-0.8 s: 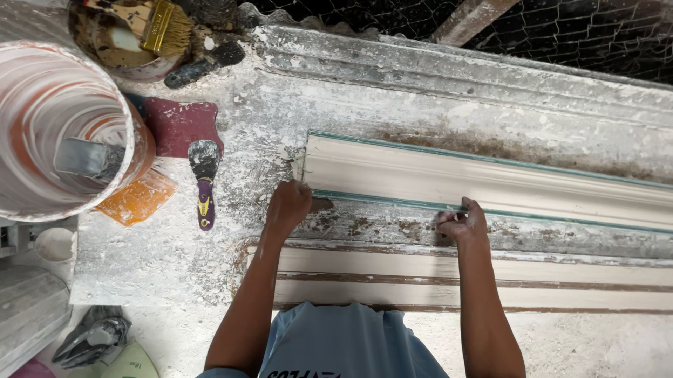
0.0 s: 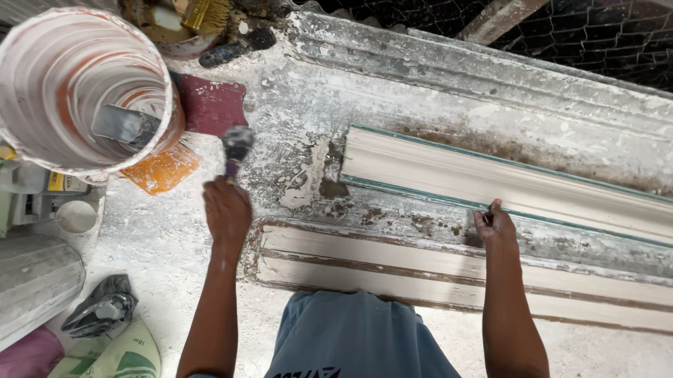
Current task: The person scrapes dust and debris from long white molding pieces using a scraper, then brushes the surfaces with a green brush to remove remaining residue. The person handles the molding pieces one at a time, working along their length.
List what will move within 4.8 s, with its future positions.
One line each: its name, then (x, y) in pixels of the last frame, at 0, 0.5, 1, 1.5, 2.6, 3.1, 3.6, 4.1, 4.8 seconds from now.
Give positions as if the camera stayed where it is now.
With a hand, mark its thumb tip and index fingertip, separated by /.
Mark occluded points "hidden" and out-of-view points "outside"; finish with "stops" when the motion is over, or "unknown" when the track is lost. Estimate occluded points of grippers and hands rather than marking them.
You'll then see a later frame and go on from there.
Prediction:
scraper with purple and yellow handle: (233, 160) (317, 201) (312, 240) (310, 238) (312, 210) (302, 160) (297, 169) (122, 266) (80, 264)
long white molding in teal-edged mold: (507, 189) (498, 175) (493, 178) (484, 179) (491, 180) (497, 179) (490, 179) (476, 186) (453, 168)
left hand: (238, 185)/(223, 177) (317, 225)/(317, 203) (301, 274)/(306, 243) (312, 263)/(307, 240) (324, 229)/(317, 205) (314, 182)/(296, 172) (299, 186)/(295, 167) (123, 269)/(126, 260) (103, 262)/(87, 262)
right hand: (499, 196)/(490, 199) (503, 192)/(489, 196) (501, 193)/(487, 202) (496, 189)/(484, 198) (492, 192)/(481, 203) (487, 193)/(476, 202) (483, 189)/(473, 197) (478, 179)/(468, 187) (465, 176)/(458, 182)

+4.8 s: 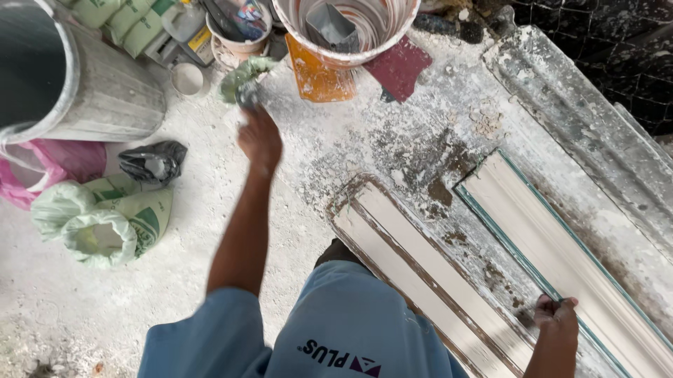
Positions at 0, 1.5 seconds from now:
scraper with purple and yellow handle: (251, 105) (478, 146)
long white molding in teal-edged mold: (573, 275) outside
left hand: (261, 117)/(249, 107) (468, 176)/(466, 161)
right hand: (579, 291)/(569, 290) (576, 335)/(536, 338)

